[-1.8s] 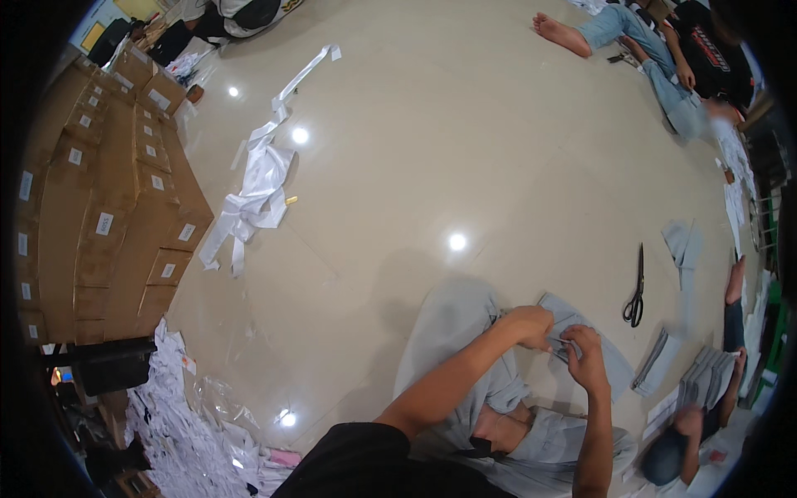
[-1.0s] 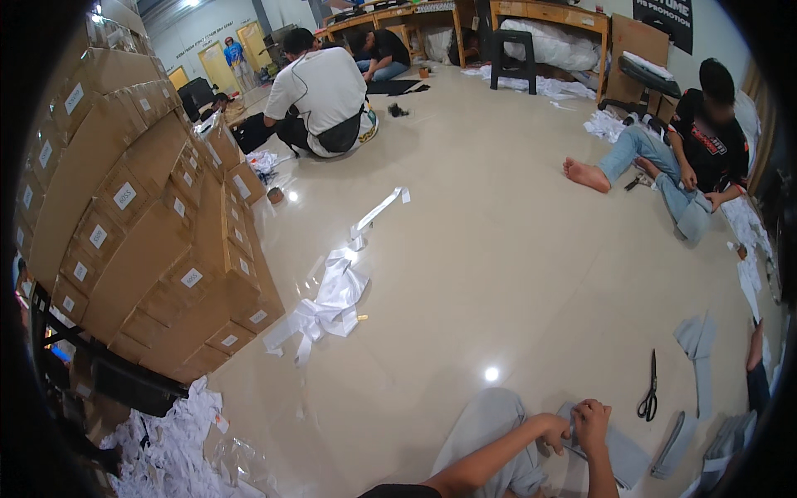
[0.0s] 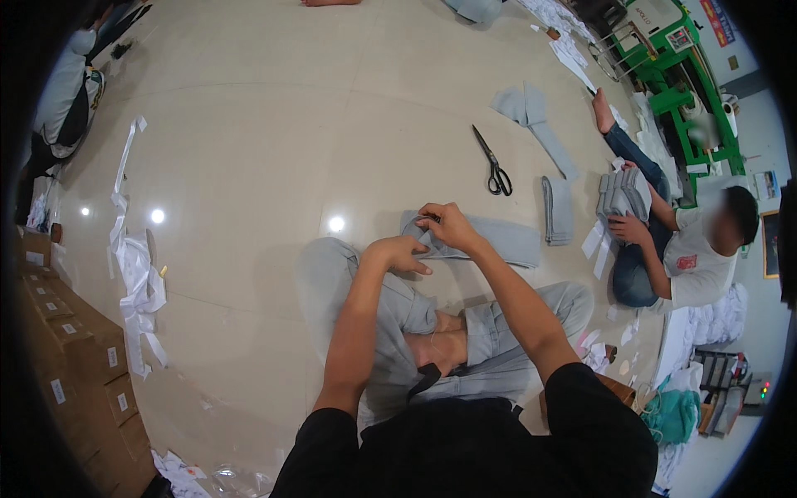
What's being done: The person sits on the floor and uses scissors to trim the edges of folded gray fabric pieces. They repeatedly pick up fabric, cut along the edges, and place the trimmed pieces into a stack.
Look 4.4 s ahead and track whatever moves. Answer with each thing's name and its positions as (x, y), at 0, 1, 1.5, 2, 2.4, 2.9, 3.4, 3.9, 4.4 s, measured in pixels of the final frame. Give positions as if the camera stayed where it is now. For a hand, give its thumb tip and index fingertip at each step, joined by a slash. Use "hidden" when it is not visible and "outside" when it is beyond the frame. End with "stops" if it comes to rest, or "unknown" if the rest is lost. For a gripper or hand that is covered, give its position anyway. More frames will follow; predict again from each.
right hand: (422, 223)/(424, 218) (449, 250)/(447, 244) (439, 230)/(441, 226) (417, 225)/(415, 215) (429, 232)/(424, 223) (428, 223)/(427, 219) (427, 227)/(426, 223) (423, 220)/(423, 215) (433, 226)/(433, 222)

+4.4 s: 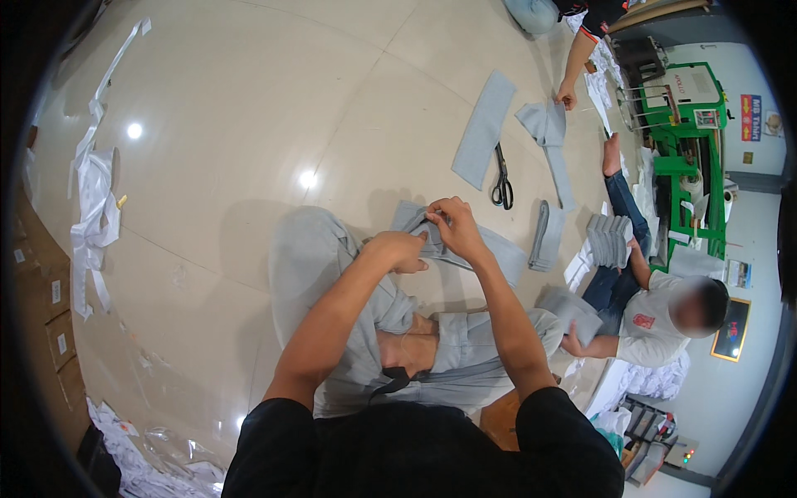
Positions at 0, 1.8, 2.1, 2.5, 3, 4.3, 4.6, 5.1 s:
bundle of gray fabric strips: (478, 244) (529, 303) (580, 331) (580, 332) (651, 392) (609, 339) (660, 383) (693, 399)
left hand: (421, 267)/(421, 231) (412, 254)/(406, 212) (403, 204)/(391, 193) (408, 213)/(393, 204) (486, 224)/(474, 207) (500, 246)/(483, 224) (538, 257)/(533, 227) (619, 269)/(615, 247)
right hand: (429, 217)/(430, 214) (465, 237)/(466, 224) (436, 219)/(437, 202) (432, 224)/(433, 208) (512, 221)/(480, 218) (512, 256)/(516, 252) (544, 246)/(546, 245) (590, 282)/(586, 249)

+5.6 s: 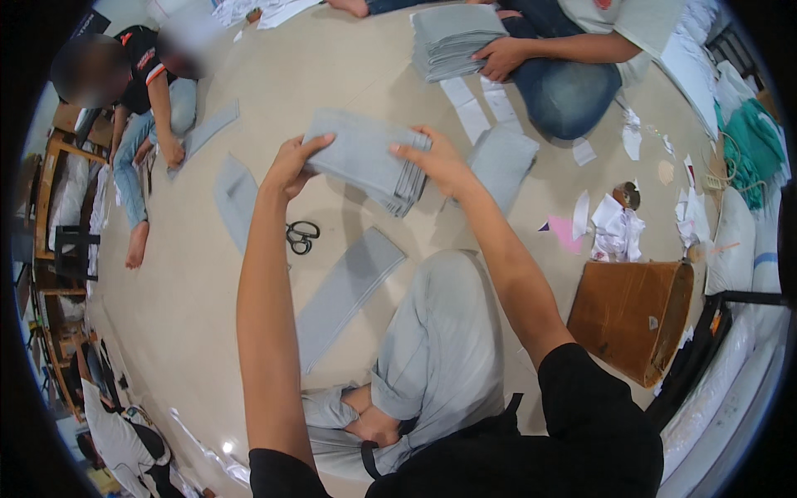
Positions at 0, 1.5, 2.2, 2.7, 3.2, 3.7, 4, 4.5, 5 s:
bundle of gray fabric strips: (364, 152) (373, 162) (367, 168) stops
left hand: (333, 134)/(333, 139) (296, 245)/(289, 237) (372, 379)/(349, 367) (389, 378)/(378, 371) (352, 392)/(347, 389) (326, 394)/(339, 393) (325, 391)/(338, 391) (290, 375)/(299, 369) (283, 376)/(285, 364)
right hand: (392, 153)/(403, 139) (365, 153)/(363, 126) (308, 318)/(296, 309) (309, 311)/(301, 302) (324, 330)/(315, 321) (364, 363)/(353, 365) (353, 339)/(348, 337) (293, 370)/(297, 366) (281, 376)/(278, 372)

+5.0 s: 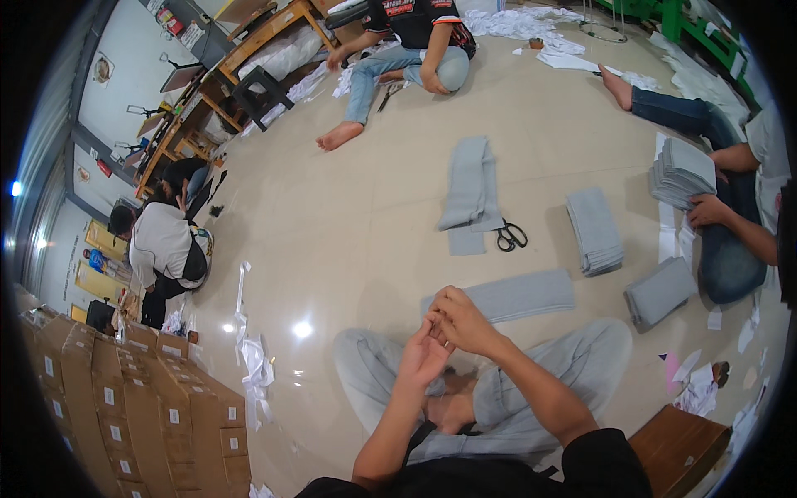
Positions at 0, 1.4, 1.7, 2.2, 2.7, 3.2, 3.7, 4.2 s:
loose pile of gray fabric strips: (471, 195) (471, 195) (471, 195) (471, 195) (468, 195) (395, 234) (389, 240) (389, 241)
single gray fabric strip: (466, 183) (466, 183) (466, 183) (466, 183) (466, 183) (397, 222) (402, 230) (405, 231)
left hand: (424, 320)/(436, 313) (327, 363)/(335, 373) (339, 330)/(341, 331) (419, 307)/(416, 305) (430, 301)/(429, 299) (382, 295)/(383, 291) (369, 237)/(364, 218) (368, 237)/(363, 227)
right hand: (434, 317)/(433, 313) (456, 277)/(455, 278) (492, 255)/(489, 249) (468, 308)/(465, 303) (469, 249)/(474, 230) (370, 271)/(371, 258) (441, 224)/(444, 204) (447, 218)/(450, 212)

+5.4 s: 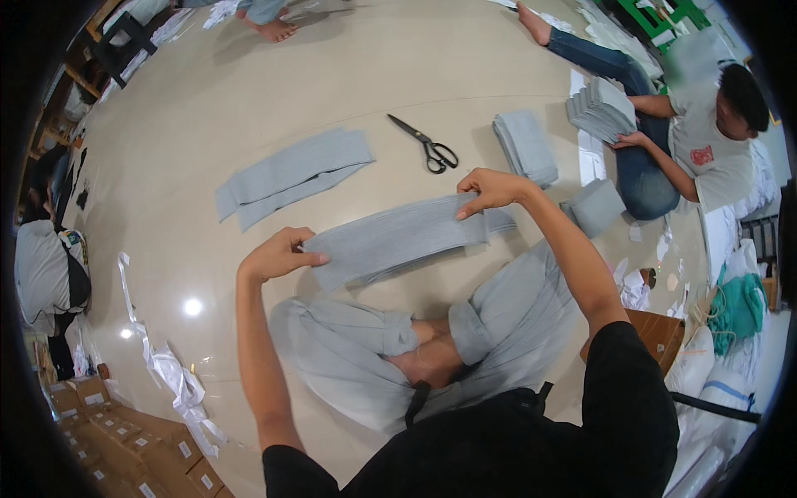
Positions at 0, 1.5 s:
single gray fabric strip: (396, 238) (434, 235)
left hand: (328, 261)/(322, 257) (357, 253)/(347, 261)
right hand: (461, 220)/(468, 205) (500, 200)/(505, 195)

